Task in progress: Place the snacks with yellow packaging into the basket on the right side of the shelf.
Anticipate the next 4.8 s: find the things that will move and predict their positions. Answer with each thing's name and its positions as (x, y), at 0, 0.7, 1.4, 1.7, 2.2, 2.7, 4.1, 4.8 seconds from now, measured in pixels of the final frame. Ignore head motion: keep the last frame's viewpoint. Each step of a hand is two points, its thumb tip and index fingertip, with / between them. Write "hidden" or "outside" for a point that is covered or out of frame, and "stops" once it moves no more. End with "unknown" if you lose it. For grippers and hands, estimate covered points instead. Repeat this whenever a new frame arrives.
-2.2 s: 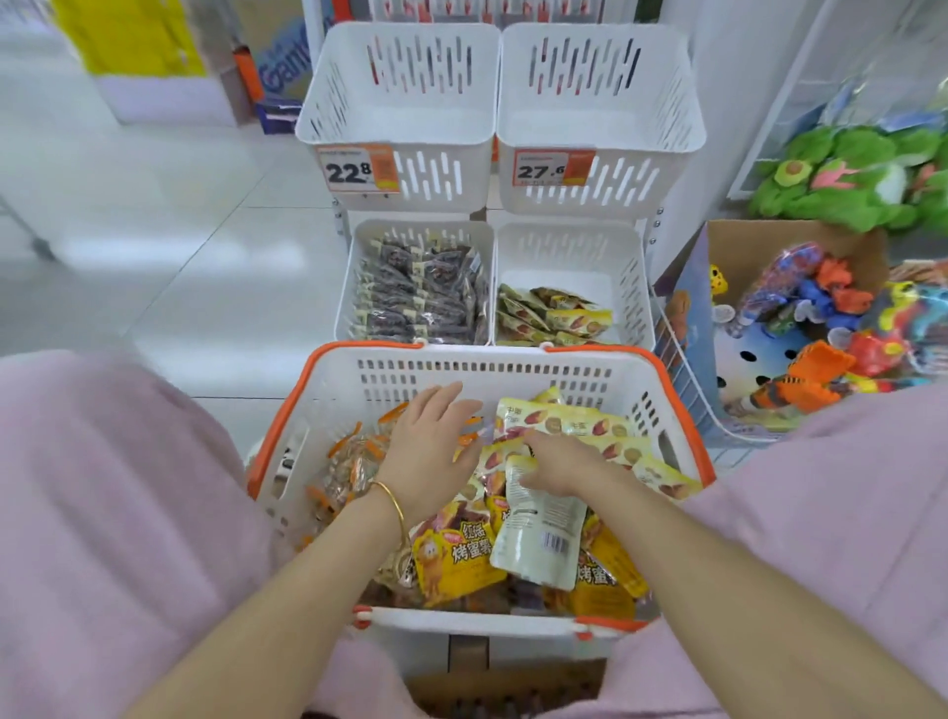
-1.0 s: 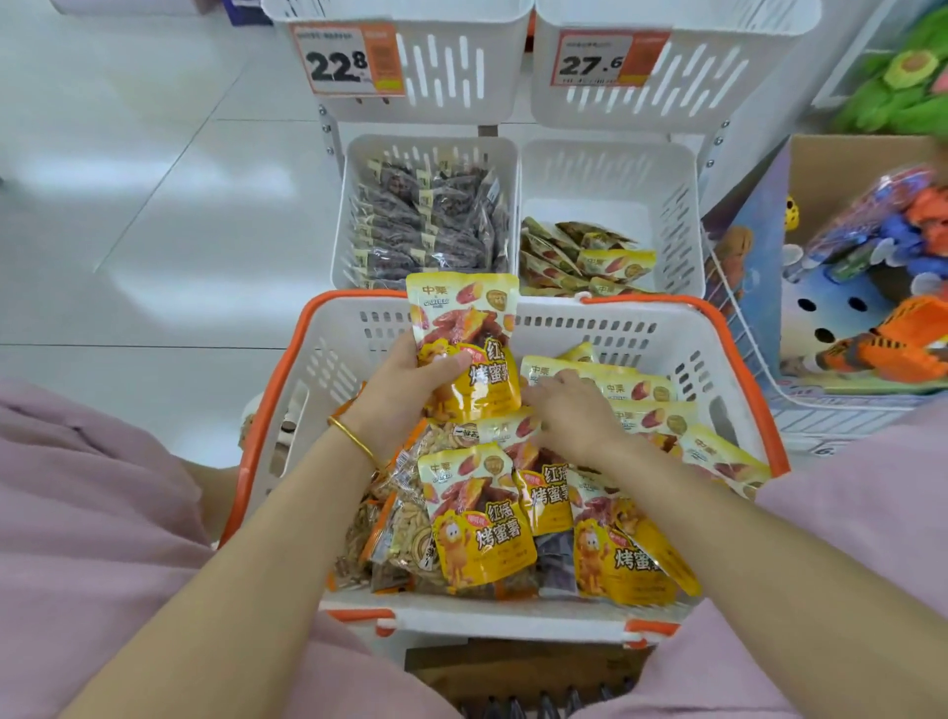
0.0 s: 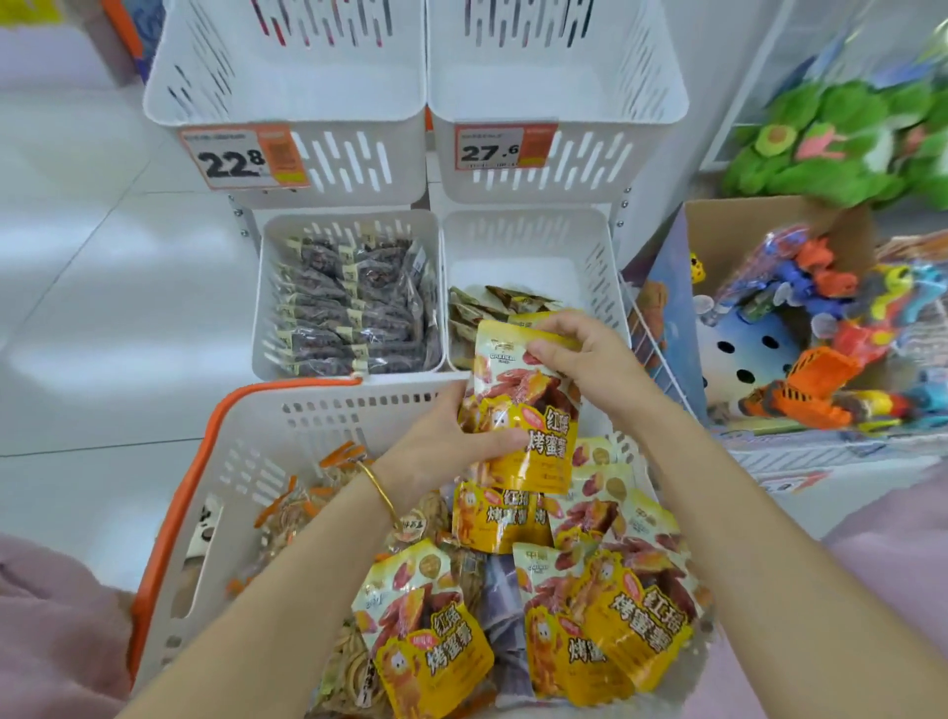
yellow sweet potato snack pouch: (496, 397) (481, 239) (470, 258) (471, 263) (469, 266) (484, 278) stops
yellow sweet potato snack pouch: (526, 408) (480, 217) (471, 242) (473, 248) (475, 235) (488, 241) (509, 245) (509, 245)
yellow sweet potato snack pouch: (502, 511) (502, 511) (502, 511) (502, 511) (502, 511) (502, 511) (502, 511) (505, 484)
left hand: (527, 431)/(496, 383) (460, 270)/(446, 244) (462, 280)/(446, 246) (458, 287)/(445, 253) (453, 296)/(448, 263) (456, 294)/(452, 266) (419, 397)/(420, 357) (453, 452)/(461, 424)
right hand: (525, 342)/(527, 328) (514, 241)/(496, 229) (492, 263)/(480, 222) (487, 263)/(488, 234) (496, 266)/(493, 245) (501, 286)/(498, 264) (533, 405)/(531, 375) (534, 444)/(541, 435)

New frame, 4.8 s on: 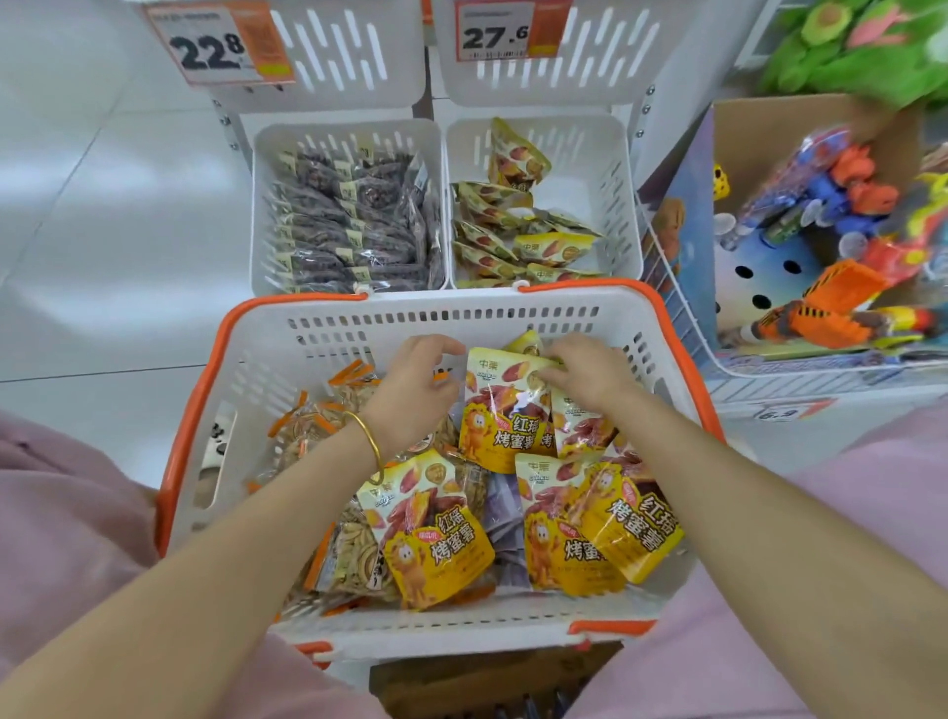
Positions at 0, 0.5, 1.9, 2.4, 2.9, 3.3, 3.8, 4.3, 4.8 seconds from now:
yellow sweet potato snack pouch: (517, 156) (517, 156) (517, 156) (530, 140) hidden hidden hidden hidden hidden
yellow sweet potato snack pouch: (508, 409) (472, 397) (486, 268) (615, 144) (548, 166) (546, 174) (546, 174) hidden hidden
yellow sweet potato snack pouch: hidden (527, 407) (532, 275) (621, 132) (551, 154) stops
yellow sweet potato snack pouch: (582, 427) (582, 427) (582, 427) (582, 427) (582, 427) (582, 427) (582, 427) (582, 427) (573, 409)
left hand: (455, 369)/(462, 342) (474, 366)/(459, 349) (517, 288)/(489, 224) (539, 187)/(535, 129) (481, 181)/(500, 150) (514, 167)/(507, 135) (494, 179)/(484, 138) (478, 372)/(484, 332) (509, 383)/(510, 342)
right hand: (537, 366)/(545, 359) (517, 362)/(520, 363) (540, 218)/(570, 164) (630, 149)/(631, 119) (562, 179)/(557, 153) (563, 158)/(586, 141) (594, 144)/(600, 141) (593, 366)/(592, 338) (570, 398)/(578, 383)

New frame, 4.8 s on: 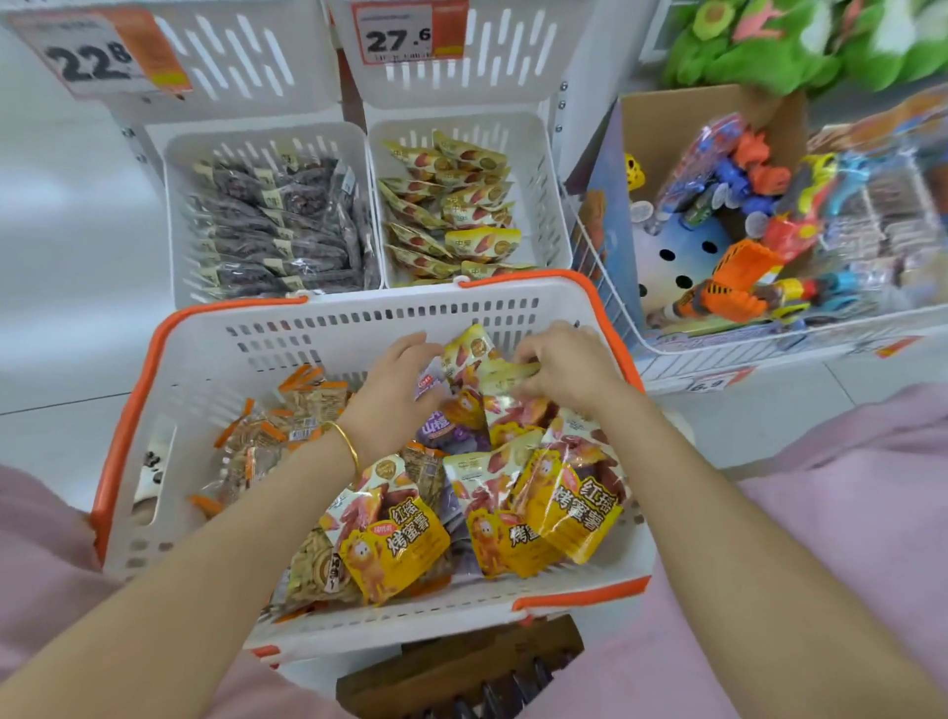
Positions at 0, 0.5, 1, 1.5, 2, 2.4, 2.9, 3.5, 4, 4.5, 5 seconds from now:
yellow sweet potato snack pouch: (514, 400) (501, 377) (491, 370) (509, 268) (559, 188) (541, 216) (552, 229) (539, 232) (540, 233) (551, 241) (551, 241)
yellow sweet potato snack pouch: (468, 408) (440, 358) (448, 318) (480, 284) (549, 196) (532, 223) (543, 234) (524, 233) (527, 237) stops
yellow sweet potato snack pouch: (575, 486) (575, 486) (575, 486) (575, 486) (575, 486) (575, 486) (575, 486) (575, 486) (575, 486) (575, 486) (536, 486)
left hand: (445, 382)/(445, 342) (434, 342)/(420, 370) (463, 311)/(457, 322) (508, 290)/(495, 231) (493, 224)/(489, 188) (492, 239)/(492, 220) (485, 240)/(493, 220) (485, 239)/(492, 216) (483, 238)/(495, 210) (460, 355)/(480, 335) (467, 408)/(486, 381)
right hand: (506, 391)/(513, 376) (513, 315)/(513, 305) (501, 303)/(505, 293) (517, 283)/(514, 232) (563, 187)/(593, 176) (548, 208)/(573, 203) (576, 220)/(589, 226) (553, 243)/(551, 243) (533, 237)/(545, 249) (544, 432)/(571, 420) (526, 460)/(522, 427)

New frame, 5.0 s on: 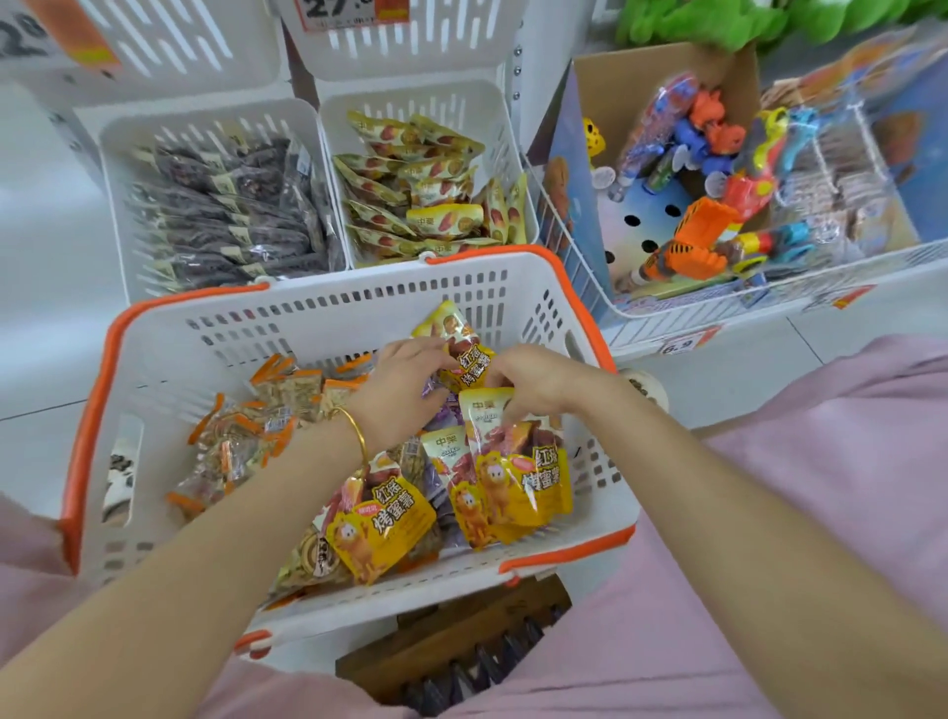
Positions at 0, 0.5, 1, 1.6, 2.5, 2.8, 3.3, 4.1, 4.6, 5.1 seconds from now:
yellow sweet potato snack pouch: (518, 457) (497, 380) (521, 228) (494, 144) (504, 131) (517, 134) (496, 149) (500, 155) (498, 170) (498, 170)
yellow sweet potato snack pouch: (461, 483) (450, 351) (484, 179) (476, 113) (480, 120) (490, 131) (474, 143) (474, 152) stops
left hand: (442, 383)/(459, 355) (487, 351)/(449, 310) (492, 174)/(476, 129) (451, 163)/(424, 124) (452, 169)/(445, 134) (452, 174)/(443, 147) (451, 170)/(440, 128) (458, 150)/(456, 116) (454, 150)/(444, 109) (434, 161)/(426, 122)
right hand: (504, 430)/(498, 398) (499, 335)/(508, 320) (512, 177)/(511, 161) (498, 127)/(499, 90) (511, 124)/(530, 101) (516, 131)/(538, 109) (507, 146)/(514, 136) (526, 132)/(519, 133) (508, 178)/(503, 154) (528, 189)/(523, 168)

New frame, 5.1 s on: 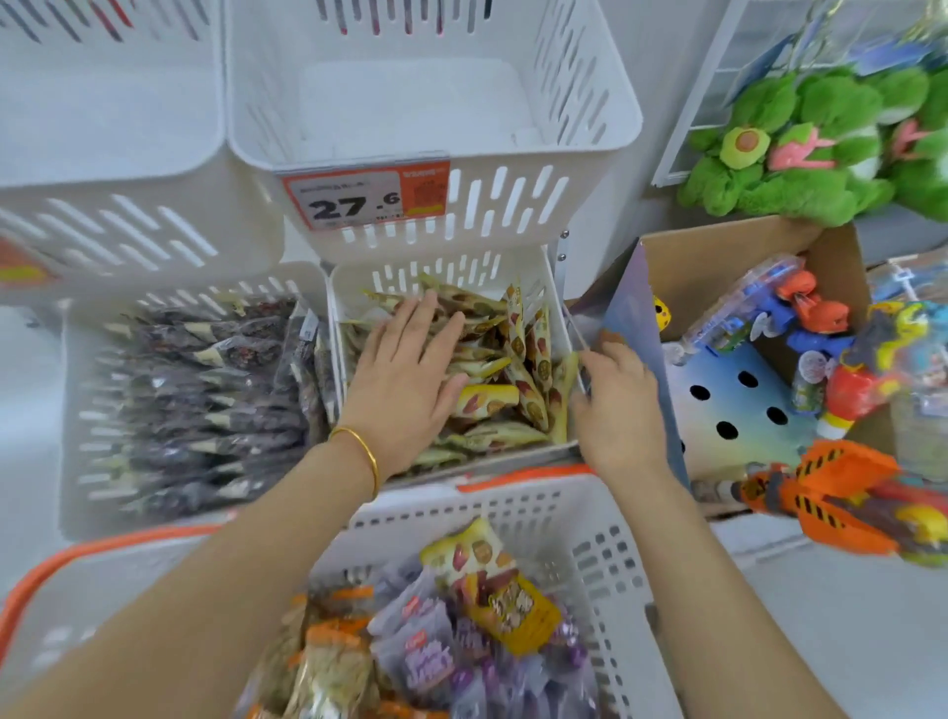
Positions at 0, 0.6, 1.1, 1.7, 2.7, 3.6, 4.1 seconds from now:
yellow sweet potato snack pouch: (492, 587) (483, 603) (475, 619) outside (546, 461) (497, 314) (573, 313)
yellow sweet potato snack pouch: hidden outside outside outside (471, 423) (446, 294) (473, 285)
left hand: (466, 365)/(457, 309) (281, 670)/(313, 602) outside (325, 680)/(320, 702) (492, 494)/(473, 393) (432, 330)/(422, 305) (450, 314)/(439, 272)
right hand: (583, 384)/(575, 354) (477, 626)/(506, 574) (487, 648)/(475, 631) outside/(410, 693) (537, 466)/(500, 340) (516, 337)/(479, 288) (562, 306)/(563, 293)

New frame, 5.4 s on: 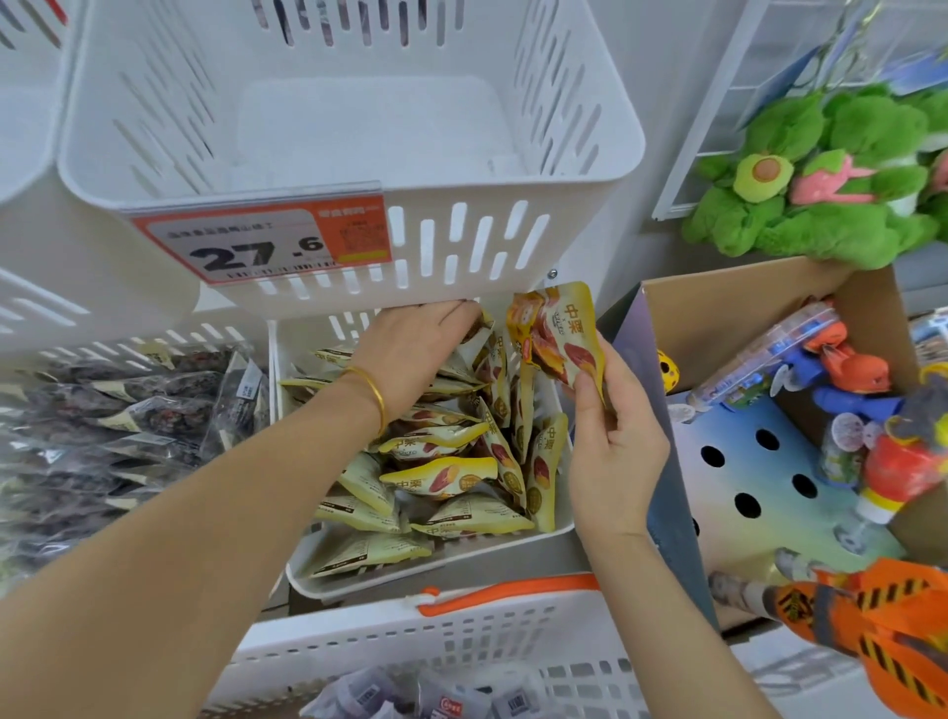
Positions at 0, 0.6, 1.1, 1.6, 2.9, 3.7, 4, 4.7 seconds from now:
yellow sweet potato snack pouch: (560, 338) (571, 344) (587, 350) (603, 337) (533, 327) (498, 331) (501, 327) (487, 323)
yellow sweet potato snack pouch: (477, 319) (484, 326) (510, 365) (501, 373) (491, 383) (455, 356) stops
left hand: (406, 349)/(459, 315) (417, 354)/(490, 314) (508, 339)/(511, 329) (483, 365)/(496, 317) (468, 379)/(475, 332) (444, 376)/(440, 349) (453, 373)/(453, 319) (422, 401)/(396, 332)
right hand: (587, 375)/(593, 331) (599, 378)/(602, 339) (618, 386)/(624, 347) (625, 378)/(629, 342) (508, 351)/(550, 322) (518, 347)/(526, 327) (523, 345)/(526, 311) (466, 386)/(498, 334)

